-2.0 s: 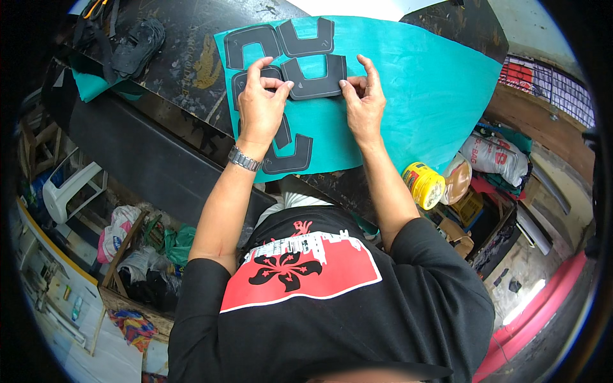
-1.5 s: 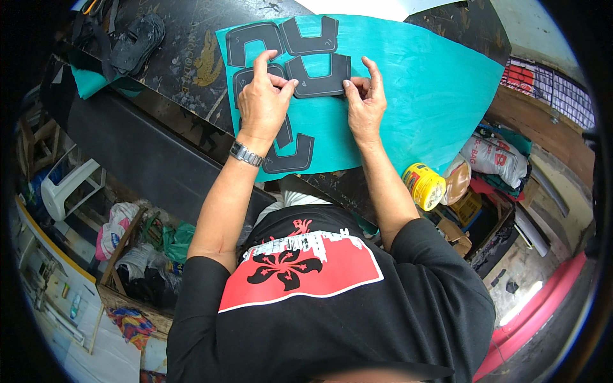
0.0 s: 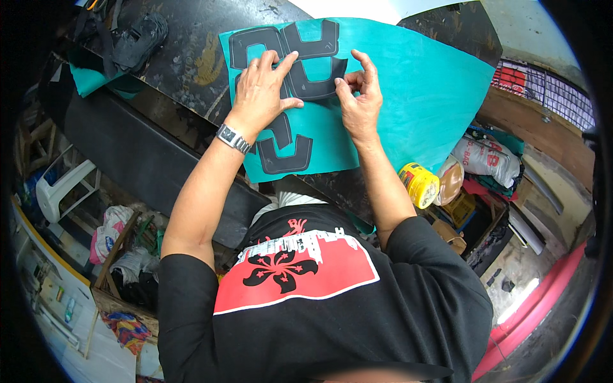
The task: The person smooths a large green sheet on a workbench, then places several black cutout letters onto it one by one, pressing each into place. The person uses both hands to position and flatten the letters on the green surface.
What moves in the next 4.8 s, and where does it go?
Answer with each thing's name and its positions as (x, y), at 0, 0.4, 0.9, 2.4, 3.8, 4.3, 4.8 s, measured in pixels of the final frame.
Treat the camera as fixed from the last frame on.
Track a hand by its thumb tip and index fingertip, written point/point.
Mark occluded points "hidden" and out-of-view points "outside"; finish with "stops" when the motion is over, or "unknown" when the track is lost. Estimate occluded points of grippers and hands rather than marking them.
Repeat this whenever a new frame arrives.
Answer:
black U-shaped cutout: hidden hidden hidden hidden (218, 5) (310, 118) (322, 113)
left hand: (296, 103)/(295, 53) (297, 102)/(302, 58) (296, 104)/(301, 63) (223, 113)/(209, 97) (139, 53)/(135, 49) (291, 113)/(282, 88) (304, 106)/(294, 82)
right hand: (339, 82)/(356, 52) (343, 84)/(363, 58) (343, 89)/(365, 65) (267, 54)/(281, 18) outside (339, 105)/(356, 75) (345, 107)/(361, 84)

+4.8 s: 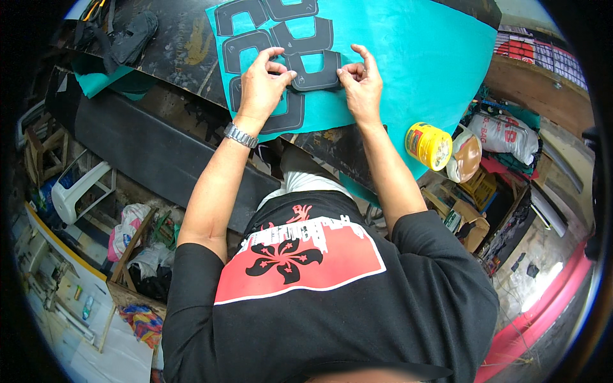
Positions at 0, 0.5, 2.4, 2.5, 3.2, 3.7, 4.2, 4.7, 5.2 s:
black U-shaped cutout: (315, 79) (315, 80) (313, 86) (313, 86) (314, 82) (313, 82) (312, 84) (306, 81) (319, 104)
left hand: (295, 74)/(283, 53) (294, 74)/(282, 53) (291, 76)/(275, 51) (290, 78)/(276, 52) (297, 81)/(284, 47) (297, 86)/(283, 45) (285, 79)/(277, 47) (281, 79)/(281, 47) (317, 111)/(314, 65)
right hand: (338, 71)/(351, 47) (337, 71)/(352, 48) (339, 79)/(360, 52) (338, 80)/(357, 54) (338, 77)/(357, 52) (336, 78)/(357, 53) (336, 82)/(354, 54) (330, 85)/(354, 61) (340, 102)/(323, 66)

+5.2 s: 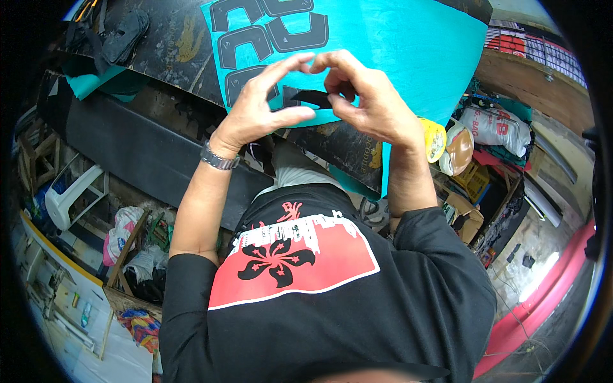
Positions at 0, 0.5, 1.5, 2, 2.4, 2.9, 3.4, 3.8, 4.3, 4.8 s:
black U-shaped cutout: (312, 98) (306, 67) (306, 63) (315, 58) (308, 61) (314, 58) (313, 57) (313, 58) (314, 56) (317, 56)
left hand: (310, 105)/(306, 59) (288, 65)/(287, 59) (283, 66)/(274, 50) (284, 61)/(281, 48) (293, 72)/(287, 56) (295, 65)/(283, 44) (292, 64)/(281, 44) (292, 65)/(282, 45) (293, 66)/(284, 48) (296, 62)/(281, 43)
right hand: (333, 95)/(316, 60) (323, 78)/(336, 54) (324, 60)/(342, 37) (332, 52)/(344, 24) (327, 57)/(337, 27) (336, 57)/(358, 27) (335, 58)/(356, 31) (333, 59)/(355, 32) (336, 57)/(361, 28) (340, 55)/(361, 27)

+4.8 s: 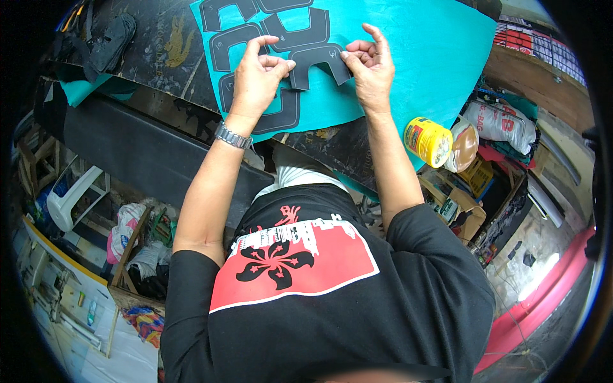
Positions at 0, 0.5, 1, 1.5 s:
right hand: (342, 54)/(365, 23) (335, 59)/(352, 31) (346, 56)/(366, 26) (336, 59)/(353, 30)

